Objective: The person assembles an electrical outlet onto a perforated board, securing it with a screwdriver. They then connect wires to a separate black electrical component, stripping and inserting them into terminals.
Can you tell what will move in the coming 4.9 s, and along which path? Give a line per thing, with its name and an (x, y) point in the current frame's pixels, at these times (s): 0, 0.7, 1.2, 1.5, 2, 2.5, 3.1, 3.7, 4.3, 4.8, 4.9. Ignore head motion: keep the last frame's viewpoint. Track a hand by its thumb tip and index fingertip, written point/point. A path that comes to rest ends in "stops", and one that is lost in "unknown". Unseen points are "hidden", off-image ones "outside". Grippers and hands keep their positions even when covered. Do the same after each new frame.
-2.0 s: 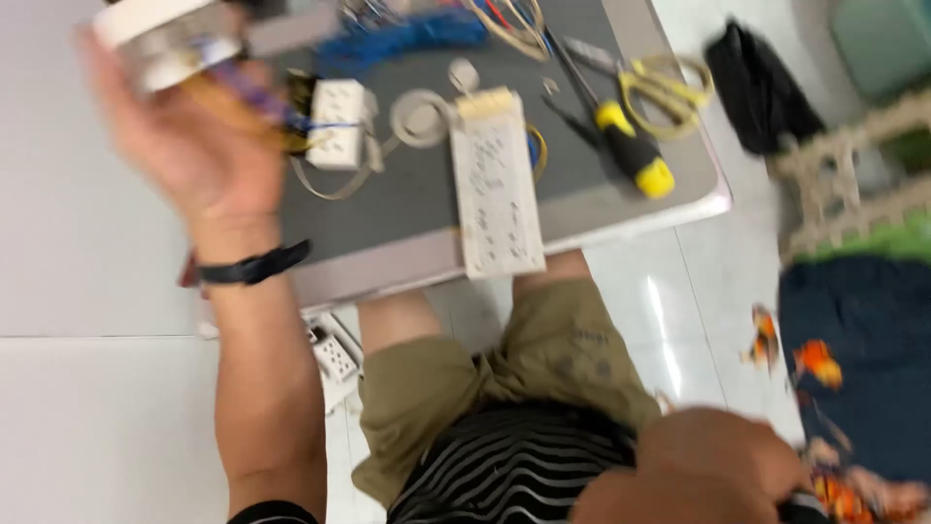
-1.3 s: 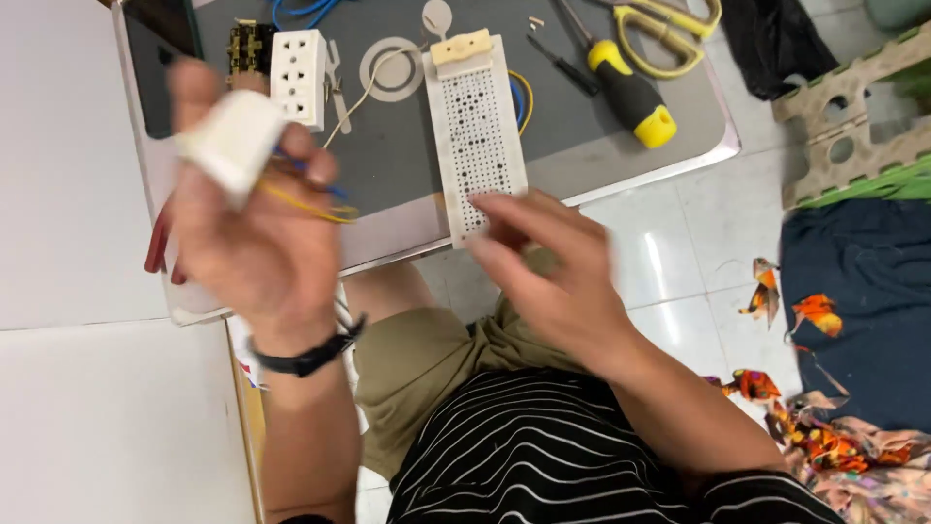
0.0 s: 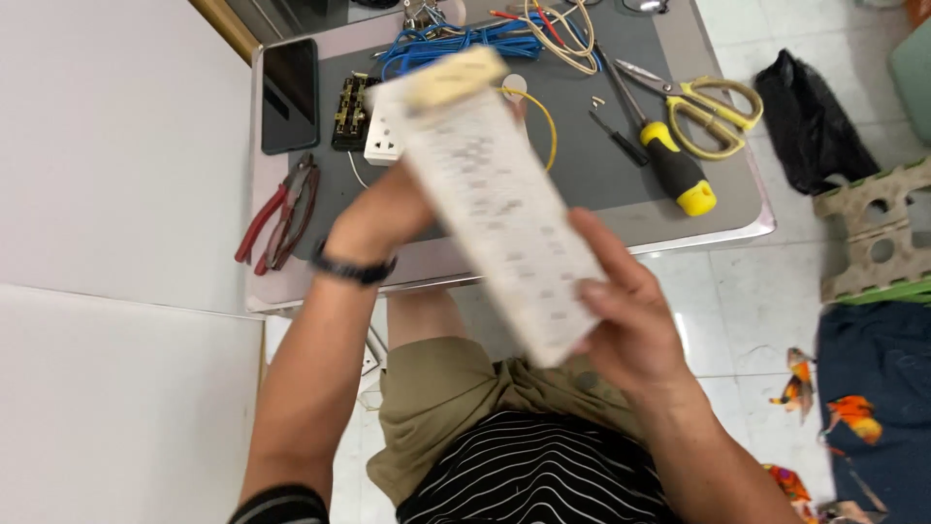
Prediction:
white switch with yellow and blue wires: (441, 146) (391, 6) outside (410, 27) (498, 197) (459, 166) (465, 162) (437, 156) (437, 156) (433, 152) (431, 150)
white perforated board with cream fuse holder: (492, 215) (566, 211) (546, 192) stops
left hand: (474, 128)/(490, 90) outside outside (363, 33)/(403, 5) (495, 234)/(475, 152) (463, 169)/(450, 128) (499, 167)/(480, 123) (513, 186)/(520, 163) (547, 198)/(558, 194) (511, 144)/(518, 143) (509, 144)/(512, 147)
right hand: (586, 291)/(580, 221) (608, 272)/(619, 223) (576, 235)/(596, 203) (721, 318)/(725, 294) (502, 268)/(502, 254) (547, 226)/(541, 227) (594, 206)/(588, 190) (563, 206)/(557, 199) (563, 198)/(555, 199) (605, 223)/(610, 226) (585, 267)/(594, 298)

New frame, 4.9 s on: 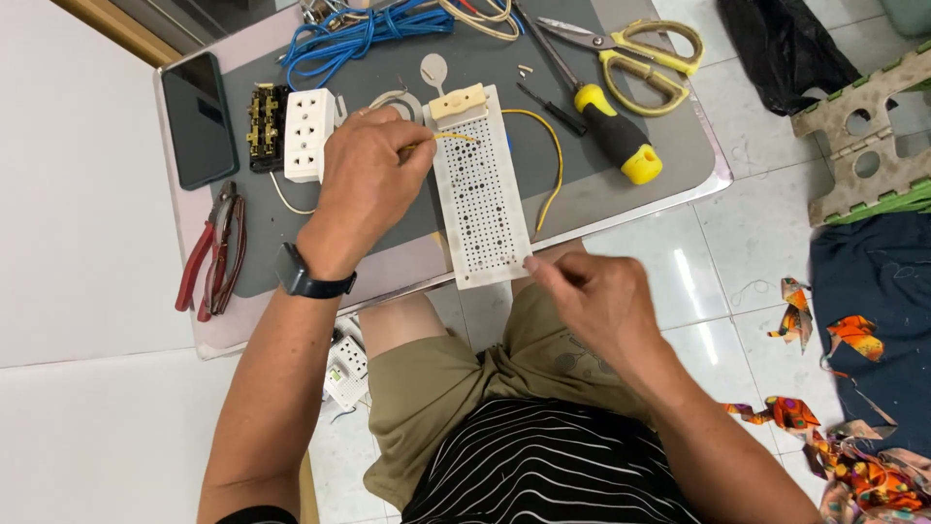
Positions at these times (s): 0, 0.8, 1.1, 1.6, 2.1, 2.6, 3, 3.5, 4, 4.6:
white switch with yellow and blue wires: (343, 163) (338, 156) (339, 157) (340, 160) (341, 164) (341, 164) (341, 164) (368, 181) (343, 163) (335, 163)
white perforated board with cream fuse holder: (479, 188) (472, 187) (461, 180) (449, 171) (461, 169) (479, 177) (478, 177) (486, 173) (489, 171) (483, 176)
left hand: (429, 140)/(433, 142) (432, 138)/(439, 142) (411, 129)/(422, 128) (412, 136)/(421, 118) (267, 135)/(286, 129) (387, 168)/(325, 171) (426, 203)/(407, 234) (427, 196)/(426, 196) (425, 156)/(423, 150) (435, 152)/(433, 143)
right hand: (531, 262)/(549, 290) (495, 261)/(488, 270) (485, 268)/(481, 266) (487, 265)/(476, 257) (501, 262)/(490, 258) (518, 269)/(510, 260) (517, 270)/(508, 260) (521, 268)/(510, 257) (525, 269)/(513, 262) (520, 273)/(511, 266)

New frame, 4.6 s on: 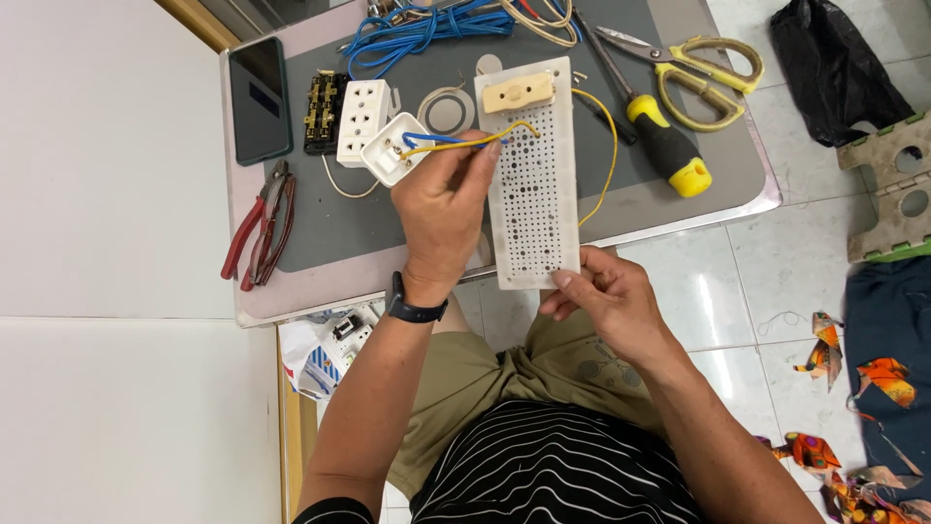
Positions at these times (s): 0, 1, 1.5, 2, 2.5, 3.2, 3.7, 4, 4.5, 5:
white switch with yellow and blue wires: (396, 150) (450, 185) (433, 183) (449, 149) (498, 128) (500, 129) (508, 141) (501, 166) (501, 162) (497, 157)
white perforated board with cream fuse holder: (531, 176) (529, 177) (537, 181) (529, 185) (543, 179) (538, 169) (523, 184) (521, 213) stops
left hand: (491, 147)/(490, 139) (446, 205)/(430, 183) (439, 201)/(441, 153) (434, 185)/(469, 152) (502, 174)/(511, 91) (497, 156)/(504, 98) (499, 166)/(504, 118) (497, 187)/(491, 143) (493, 184)/(482, 148) (491, 171)/(476, 142)
right hand: (557, 274)/(548, 267) (559, 270)/(546, 261) (565, 274)/(554, 265) (553, 279)/(546, 270) (565, 271)/(550, 257) (564, 271)/(544, 260) (553, 272)/(536, 270) (548, 282)/(535, 285) (551, 281)/(539, 286) (562, 269)/(565, 275)

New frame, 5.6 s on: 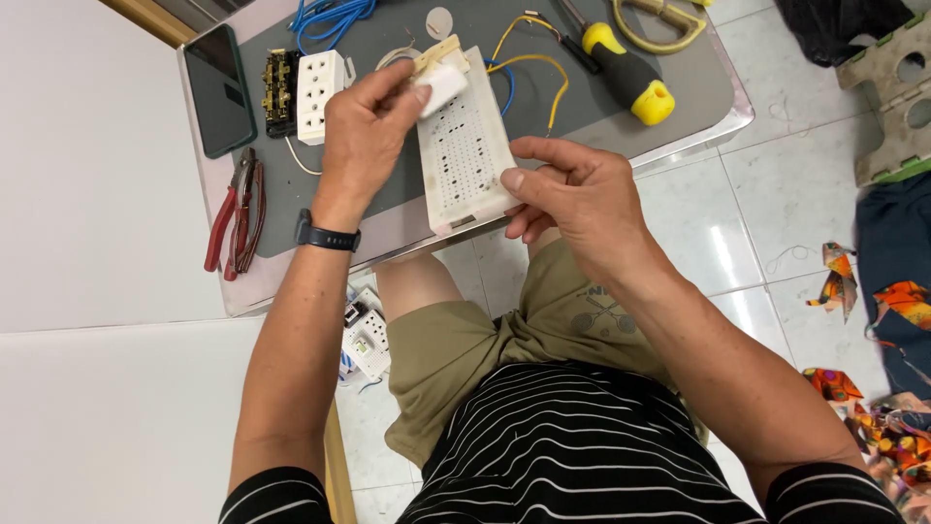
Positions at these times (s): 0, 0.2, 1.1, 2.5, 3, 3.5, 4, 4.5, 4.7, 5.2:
white switch with yellow and blue wires: (441, 86) (439, 83) (427, 86) (442, 113) (443, 118) (444, 127) (448, 120) (455, 115) (456, 114) (439, 111)
white perforated board with cream fuse holder: (464, 143) (458, 141) (440, 140) (455, 164) (458, 161) (473, 156) (487, 143) (492, 135) (490, 136) (473, 143)
left hand: (425, 95)/(415, 65) (429, 109)/(424, 62) (413, 106)/(397, 71) (416, 138)/(423, 84) (424, 149)/(439, 94) (483, 146)/(413, 102) (469, 152)/(420, 88) (475, 151)/(419, 87) (471, 152)/(418, 86) (452, 142)/(405, 79)
right hand: (505, 176)/(505, 148) (499, 171)/(498, 142) (483, 201)/(485, 157) (487, 245)/(500, 205) (466, 252)/(463, 248) (461, 261)/(470, 277) (456, 250)/(451, 242) (460, 247)/(462, 247) (460, 250)/(477, 261) (453, 251)/(479, 263)

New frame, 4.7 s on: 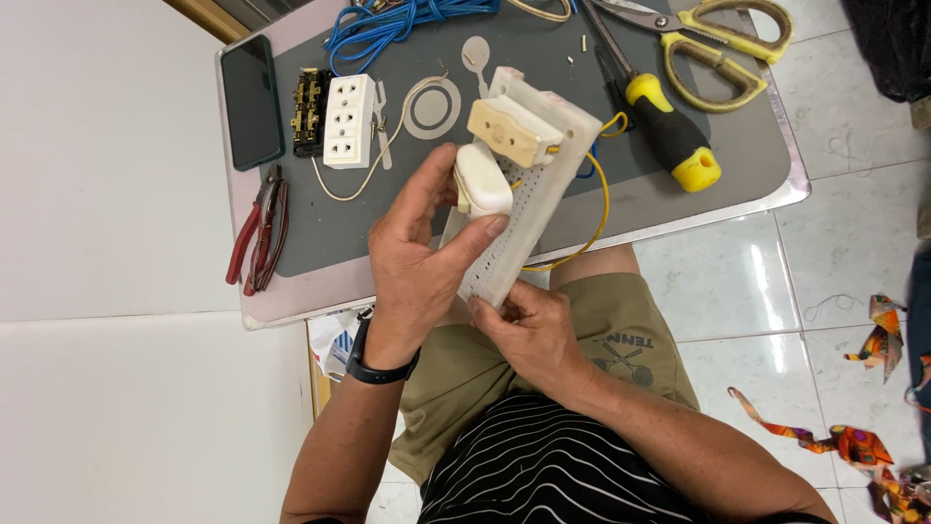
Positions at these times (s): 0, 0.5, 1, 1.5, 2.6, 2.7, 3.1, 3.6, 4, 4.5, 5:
white switch with yellow and blue wires: (483, 180) (466, 177) (466, 164) (474, 147) (477, 152) (476, 150) (469, 146) (479, 147) (496, 154) stops
white perforated board with cream fuse holder: (519, 189) (500, 195) (493, 188) (492, 182) (491, 195) (490, 194) (485, 190) (491, 197) (505, 207) (503, 203) (504, 197)
left hand: (496, 220)/(447, 149) (476, 210)/(433, 142) (476, 187)/(441, 124) (480, 167)/(450, 108) (486, 151)/(456, 123) (485, 150)/(457, 121) (473, 144)/(453, 125) (495, 160)/(462, 122) (524, 168)/(485, 124) (514, 172)/(485, 131) (513, 172)/(484, 128)
right hand: (476, 303)/(493, 317) (470, 305)/(495, 320) (468, 301)/(501, 319) (468, 299)/(507, 319) (471, 301)/(465, 295) (472, 300)/(465, 292) (470, 301)/(466, 299) (474, 300)/(467, 301) (486, 294)/(480, 305) (701, 151)/(700, 150) (645, 92)/(638, 92)

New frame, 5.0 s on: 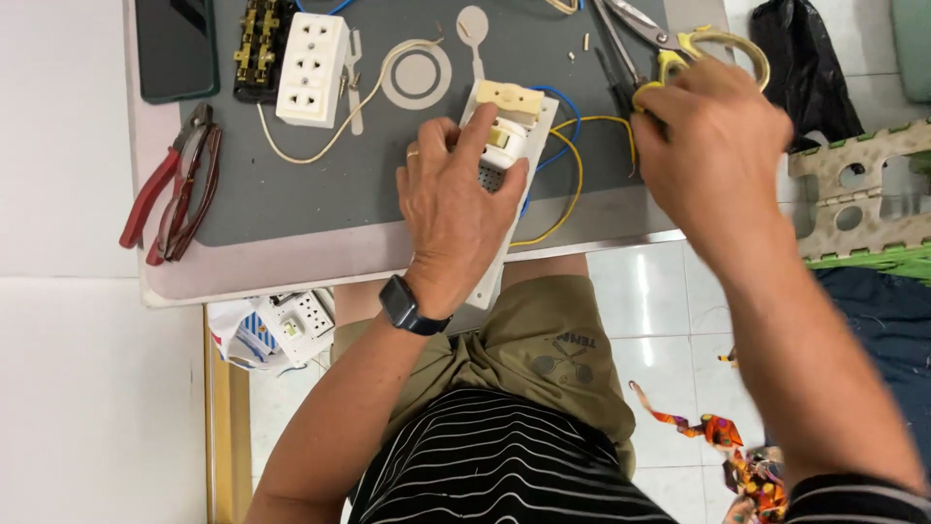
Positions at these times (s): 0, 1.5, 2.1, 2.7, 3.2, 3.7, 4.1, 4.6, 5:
small black screwdriver: (617, 90) (535, 88) (503, 76) (499, 89) (502, 97) (511, 91) (512, 84) (515, 79) (509, 71)
left hand: (514, 167)/(493, 114) (525, 158)/(476, 111) stops
right hand: (654, 109)/(648, 107) (539, 73)/(533, 95) (515, 57)/(535, 70) (480, 76)/(547, 65) (518, 66)/(551, 60) (523, 55)/(559, 66) (512, 47)/(552, 57) (525, 59)/(543, 76) (503, 44)/(554, 73)

